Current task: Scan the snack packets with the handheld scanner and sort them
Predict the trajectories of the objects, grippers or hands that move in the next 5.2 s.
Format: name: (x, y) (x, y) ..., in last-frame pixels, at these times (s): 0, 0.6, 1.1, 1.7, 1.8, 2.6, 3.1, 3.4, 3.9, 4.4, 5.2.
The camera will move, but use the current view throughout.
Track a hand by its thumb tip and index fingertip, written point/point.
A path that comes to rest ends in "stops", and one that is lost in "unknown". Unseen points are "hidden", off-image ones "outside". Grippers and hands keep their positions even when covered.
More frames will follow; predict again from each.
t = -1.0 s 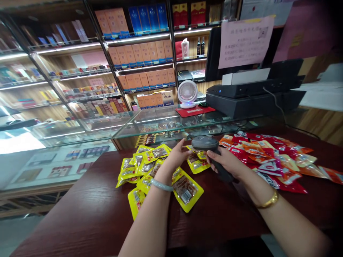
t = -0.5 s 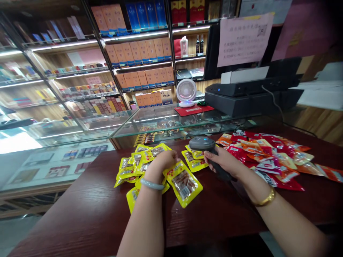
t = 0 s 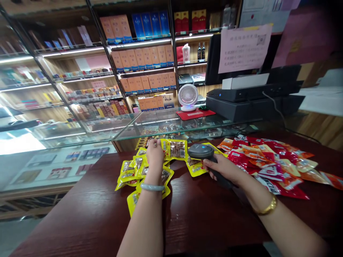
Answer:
yellow snack packet: (176, 149) (211, 148) (211, 148) (211, 148) (211, 148) hidden hidden hidden hidden hidden hidden
yellow snack packet: hidden hidden (166, 155) (178, 149) (179, 150) (226, 191) stops
yellow snack packet: hidden hidden hidden hidden hidden (164, 155) (170, 156) (173, 157) (173, 150) (174, 142) (208, 148)
yellow snack packet: (166, 176) (166, 176) (166, 176) (166, 176) (166, 176) (166, 176) (166, 176) (166, 176) (166, 176) (166, 176) (176, 163)
left hand: (159, 141)/(160, 144) (172, 149)/(171, 146) (165, 156)/(159, 153) (173, 143)/(169, 145) (173, 144)/(171, 146) (188, 154)/(182, 143) (172, 158)/(161, 150) (175, 160)/(166, 154) (170, 147)/(162, 148) (171, 142)/(166, 143) (175, 155)/(172, 156)

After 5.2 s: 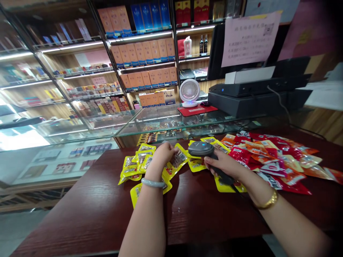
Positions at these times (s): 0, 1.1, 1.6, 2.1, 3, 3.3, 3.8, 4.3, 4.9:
black handheld barcode scanner: (206, 153) (205, 154) (205, 154) (203, 157) (203, 157) (195, 172) (189, 206) (202, 202) (216, 197)
yellow snack packet: (177, 158) (204, 143) hidden hidden hidden hidden hidden hidden hidden
yellow snack packet: hidden (166, 165) (167, 150) (176, 145) (211, 153) stops
yellow snack packet: (137, 194) (137, 194) (137, 194) (137, 194) (137, 194) (137, 194) (152, 195) (186, 181) (218, 193)
left hand: (176, 150)/(173, 151) (169, 161)/(166, 158) (161, 137)/(158, 139) (165, 137)/(162, 142) (180, 140)/(180, 137) (173, 149)/(174, 146) (154, 197)/(146, 185) (179, 181)/(176, 175) (172, 172)/(172, 163)
right hand: (203, 158)/(207, 163) (203, 159)/(208, 165) (203, 160)/(208, 165) (201, 164)/(205, 167) (202, 162)/(205, 168) (194, 178)/(199, 182) (183, 219)/(188, 220) unknown

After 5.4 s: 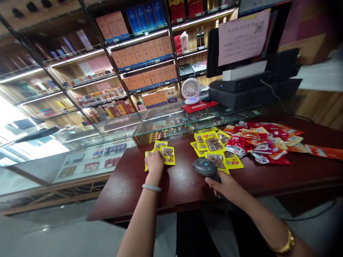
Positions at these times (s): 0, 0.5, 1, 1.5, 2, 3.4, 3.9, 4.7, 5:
black handheld barcode scanner: (208, 171) (212, 167) (213, 182) (220, 168) (208, 163) (204, 161) (199, 162) stops
yellow snack packet: (167, 154) (195, 166) (191, 161) (210, 144) (226, 150) stops
yellow snack packet: hidden (161, 146) (161, 146) (161, 146) (160, 144) (186, 154) stops
yellow snack packet: hidden hidden hidden hidden hidden (149, 157) (161, 155) (188, 165) (188, 165)
left hand: (162, 156)/(160, 157) (191, 162)/(183, 165) (184, 160)/(182, 162) (199, 141)/(197, 144) (167, 144)/(160, 144) (167, 154)/(162, 152) (160, 156)/(155, 152) (163, 154)/(155, 151) (157, 162)/(149, 160)
right hand: (205, 178)/(209, 180) (207, 174)/(210, 176) (210, 192)/(209, 187) (215, 175)/(215, 175) (204, 168)/(207, 168) (200, 166)/(203, 168) (195, 168)/(198, 170) stops

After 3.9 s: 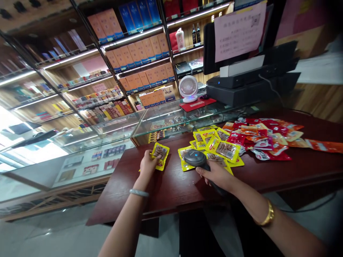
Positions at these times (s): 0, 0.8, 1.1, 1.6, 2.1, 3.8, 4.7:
black handheld barcode scanner: (199, 162) (200, 162) (199, 163) (198, 161) (201, 164) (212, 167) (213, 163)
yellow snack packet: (160, 156) (188, 165) (188, 165) (188, 165) (188, 165) hidden (149, 161)
yellow snack packet: hidden (155, 157) (155, 162) (177, 158) (178, 160) (140, 166) (140, 166)
left hand: (160, 156)/(154, 153) (162, 155)/(155, 152) (156, 163)/(148, 161) (174, 161)/(168, 156) (176, 162)/(169, 158) unknown
right hand: (195, 168)/(198, 170) (196, 167)/(201, 170) (196, 169)/(200, 171) (195, 168)/(198, 169) (198, 170)/(201, 170) (209, 174)/(212, 177) (210, 169)/(212, 172)

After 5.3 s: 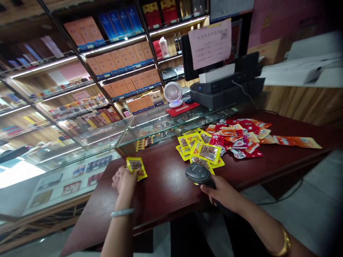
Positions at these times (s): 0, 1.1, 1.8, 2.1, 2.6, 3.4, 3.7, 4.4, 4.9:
black handheld barcode scanner: (202, 178) (206, 172) (206, 176) (217, 175) (222, 176) (229, 179) (215, 179) (202, 176) (222, 170)
yellow snack packet: (208, 152) (182, 174) (142, 167) (142, 167) (142, 167) (142, 167) (142, 167) hidden hidden
yellow snack packet: (137, 168) (145, 164) hidden hidden hidden hidden hidden hidden hidden
yellow snack packet: (200, 163) (200, 163) (200, 163) (200, 163) (213, 157) (206, 162) (168, 164) (134, 165) (132, 166)
left hand: (139, 167)/(129, 166) (176, 174)/(172, 173) (164, 159)/(159, 156) (193, 153)/(188, 156) (204, 153)/(193, 152) (194, 155)/(188, 151) (160, 159)/(155, 158) (132, 156)/(121, 155) (200, 142)/(186, 138)
right hand: (199, 186)/(202, 185) (203, 179)/(207, 182) (203, 184)/(206, 185) (215, 184)/(216, 185) (220, 182)/(221, 185) (226, 186)/(227, 187) (213, 187)/(215, 188) (199, 183)/(200, 181) (219, 177)/(221, 178)

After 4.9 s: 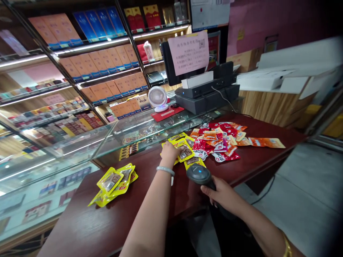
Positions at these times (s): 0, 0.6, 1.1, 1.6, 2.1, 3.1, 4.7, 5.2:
black handheld barcode scanner: (202, 178) (200, 180) (191, 181) (172, 189) (188, 181) (183, 177) (183, 174) (191, 173)
yellow snack packet: (184, 150) (184, 153) (172, 164) (114, 175) (124, 166) hidden hidden hidden
yellow snack packet: hidden hidden hidden (165, 163) (169, 158) (115, 168) hidden hidden
yellow snack packet: hidden hidden hidden hidden hidden (168, 163) (118, 173) (118, 174)
left hand: (183, 149)/(170, 145) (185, 151)/(176, 146) (167, 159)/(161, 155) (109, 175)/(101, 179) (166, 150)/(164, 156) (115, 174)/(109, 175) (118, 169)/(109, 170) (172, 152)/(165, 156)
right hand: (199, 186)/(202, 186) (196, 187)/(199, 186) (187, 188)/(191, 189) (168, 200)/(172, 197) (184, 190)/(187, 187) (180, 186)/(182, 184) (180, 181)/(184, 181) (188, 180)/(190, 179)

